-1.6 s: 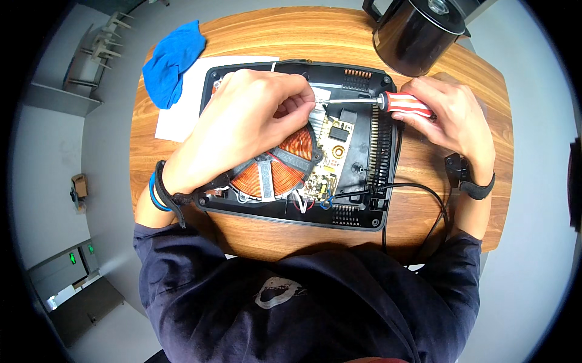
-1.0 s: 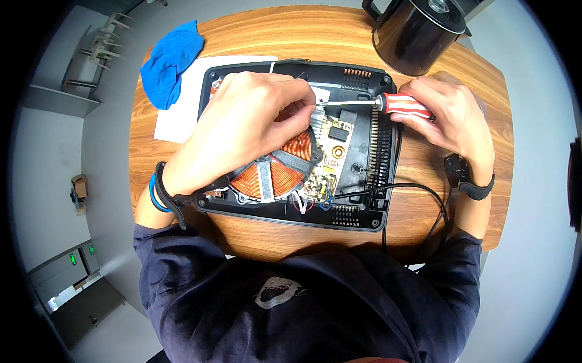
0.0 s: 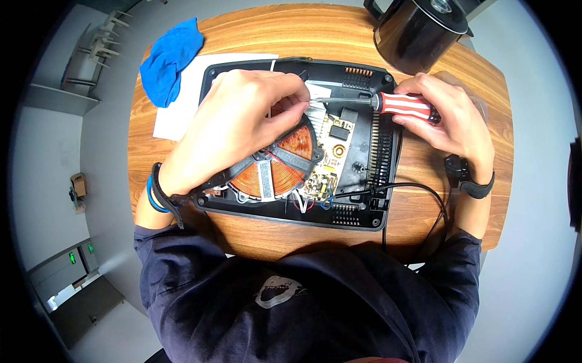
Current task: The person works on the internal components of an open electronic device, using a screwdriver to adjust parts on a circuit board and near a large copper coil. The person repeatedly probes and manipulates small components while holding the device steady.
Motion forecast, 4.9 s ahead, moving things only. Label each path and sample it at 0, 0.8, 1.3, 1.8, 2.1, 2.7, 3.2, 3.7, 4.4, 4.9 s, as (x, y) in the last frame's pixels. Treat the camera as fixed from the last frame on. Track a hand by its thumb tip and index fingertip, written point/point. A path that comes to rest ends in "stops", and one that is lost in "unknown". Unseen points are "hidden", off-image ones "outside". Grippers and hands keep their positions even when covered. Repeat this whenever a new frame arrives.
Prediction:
red and white striped screwdriver: (383, 103) (383, 101) (383, 101) (383, 102) (381, 104) (379, 105) (379, 105) (392, 101) (414, 113) (403, 119)
left hand: (299, 108)/(297, 100) (300, 104)/(298, 97) (298, 103)/(296, 96) (298, 106)/(295, 97) (297, 109)/(295, 100) (297, 110)/(295, 101) (298, 110)/(295, 100) (283, 132)/(289, 93) (277, 209)/(317, 194) (282, 201)/(311, 194)
right hand: (398, 120)/(400, 94) (399, 123)/(400, 94) (399, 122)/(401, 94) (397, 122)/(401, 96) (396, 121)/(401, 97) (394, 122)/(400, 98) (392, 122)/(398, 98) (408, 115)/(409, 94) (430, 126)/(431, 104) (422, 130)/(423, 110)

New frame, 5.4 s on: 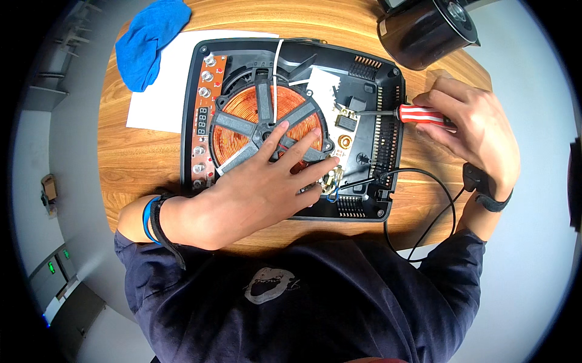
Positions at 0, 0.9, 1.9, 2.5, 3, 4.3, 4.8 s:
red and white striped screwdriver: (406, 113) (398, 111) (389, 119) (371, 106) stops
left hand: (280, 197)/(312, 187) (286, 197)/(310, 186) (304, 127)/(296, 105) (281, 96)/(277, 86) (291, 92)/(276, 81) (285, 94)/(262, 86) (286, 94)/(259, 87)
right hand: (426, 124)/(428, 105) (420, 122)/(430, 105) (408, 141)/(432, 111) (387, 126)/(382, 100) (383, 125)/(382, 98) stops

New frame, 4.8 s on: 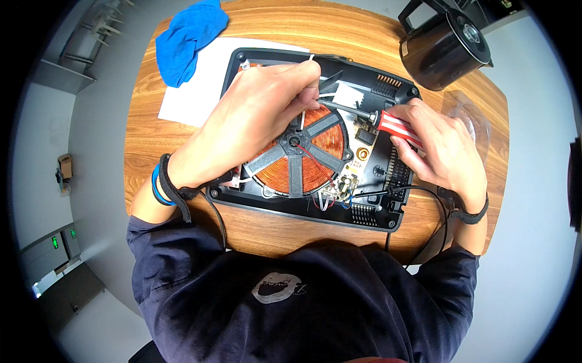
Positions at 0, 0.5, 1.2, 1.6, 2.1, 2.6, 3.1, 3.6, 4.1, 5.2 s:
red and white striped screwdriver: (385, 121) (382, 121) (380, 120) (380, 120) (378, 121) (379, 119) (380, 118) (380, 118) (378, 118) (428, 134)
left hand: (313, 104)/(291, 96) (312, 104)/(294, 97) (311, 108)/(287, 100) (310, 106)/(286, 101) (308, 106)/(285, 101) (305, 108)/(281, 100) (304, 106)/(279, 100) (301, 106)/(278, 101) (303, 107)/(279, 102) (269, 191)/(310, 129)
right hand: (397, 140)/(400, 115) (395, 140)/(398, 116) (394, 139)/(396, 115) (395, 140)/(396, 116) (393, 140)/(394, 116) (393, 139)/(393, 114) (394, 138)/(393, 113) (393, 138)/(393, 112) (394, 138)/(394, 114) (447, 147)/(444, 128)

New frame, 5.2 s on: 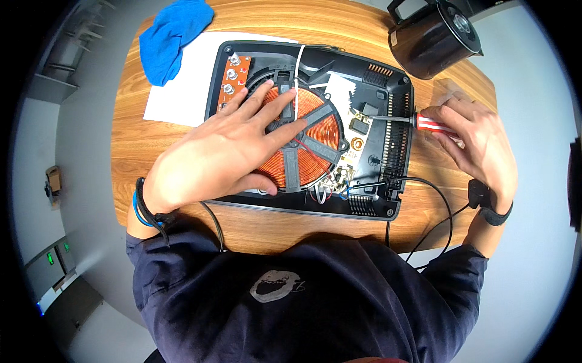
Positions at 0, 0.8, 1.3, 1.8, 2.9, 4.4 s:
red and white striped screwdriver: (421, 123) (418, 123) (415, 123) (413, 124) (410, 120) (394, 97)
left hand: (264, 188)/(303, 121) (276, 200)/(320, 158) (278, 198)/(319, 156) (280, 195)/(319, 153) (284, 193)/(320, 152) (269, 199)/(303, 139)
right hand: (441, 134)/(438, 115) (437, 134)/(432, 117) (435, 133)/(429, 117) (433, 135)/(429, 119) (427, 133)/(424, 113) (408, 108)/(416, 74)

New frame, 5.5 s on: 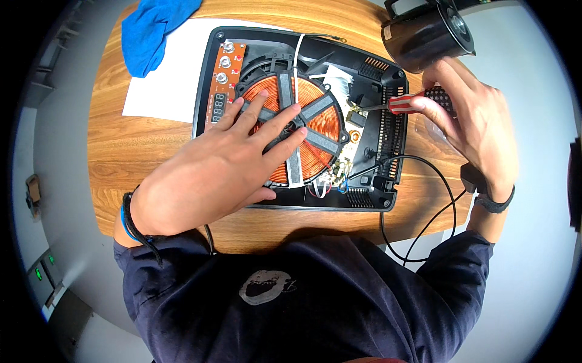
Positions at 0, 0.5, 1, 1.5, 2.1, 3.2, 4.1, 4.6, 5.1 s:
red and white striped screwdriver: (403, 104) (406, 105) (406, 103) (403, 110) (404, 101) (410, 102) (440, 96) (435, 98) (413, 96)
right hand: (418, 112)/(437, 85) (420, 112)/(433, 80) (427, 109)/(433, 86) (420, 117)/(433, 99) (421, 109)/(433, 69) (432, 113)/(437, 89) (456, 114)/(463, 105) (443, 128)/(435, 111) (418, 119)/(415, 106)

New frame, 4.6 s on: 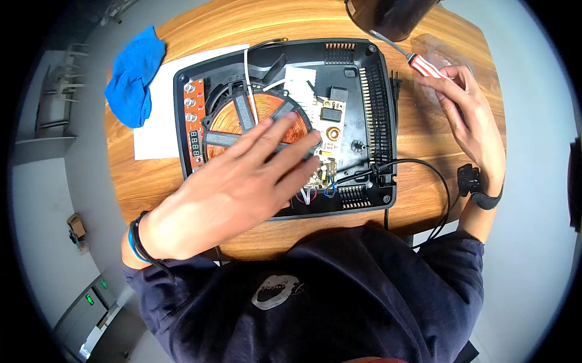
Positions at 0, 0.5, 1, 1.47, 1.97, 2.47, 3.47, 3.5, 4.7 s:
red and white striped screwdriver: (419, 64) (396, 68) (388, 70) (389, 72) (391, 73) stops
left hand: (273, 200)/(308, 157) (308, 182)/(325, 170) (314, 179)/(329, 168) (306, 184)/(323, 169) (309, 190)/(324, 176) (312, 188)/(325, 173) (302, 173)/(324, 152) stops
right hand: (439, 96)/(423, 78) (409, 93)/(401, 79) (397, 105)/(392, 85) (397, 108)/(396, 91) (396, 110)/(393, 90) (397, 112)/(394, 93) (400, 109)/(399, 94) stops

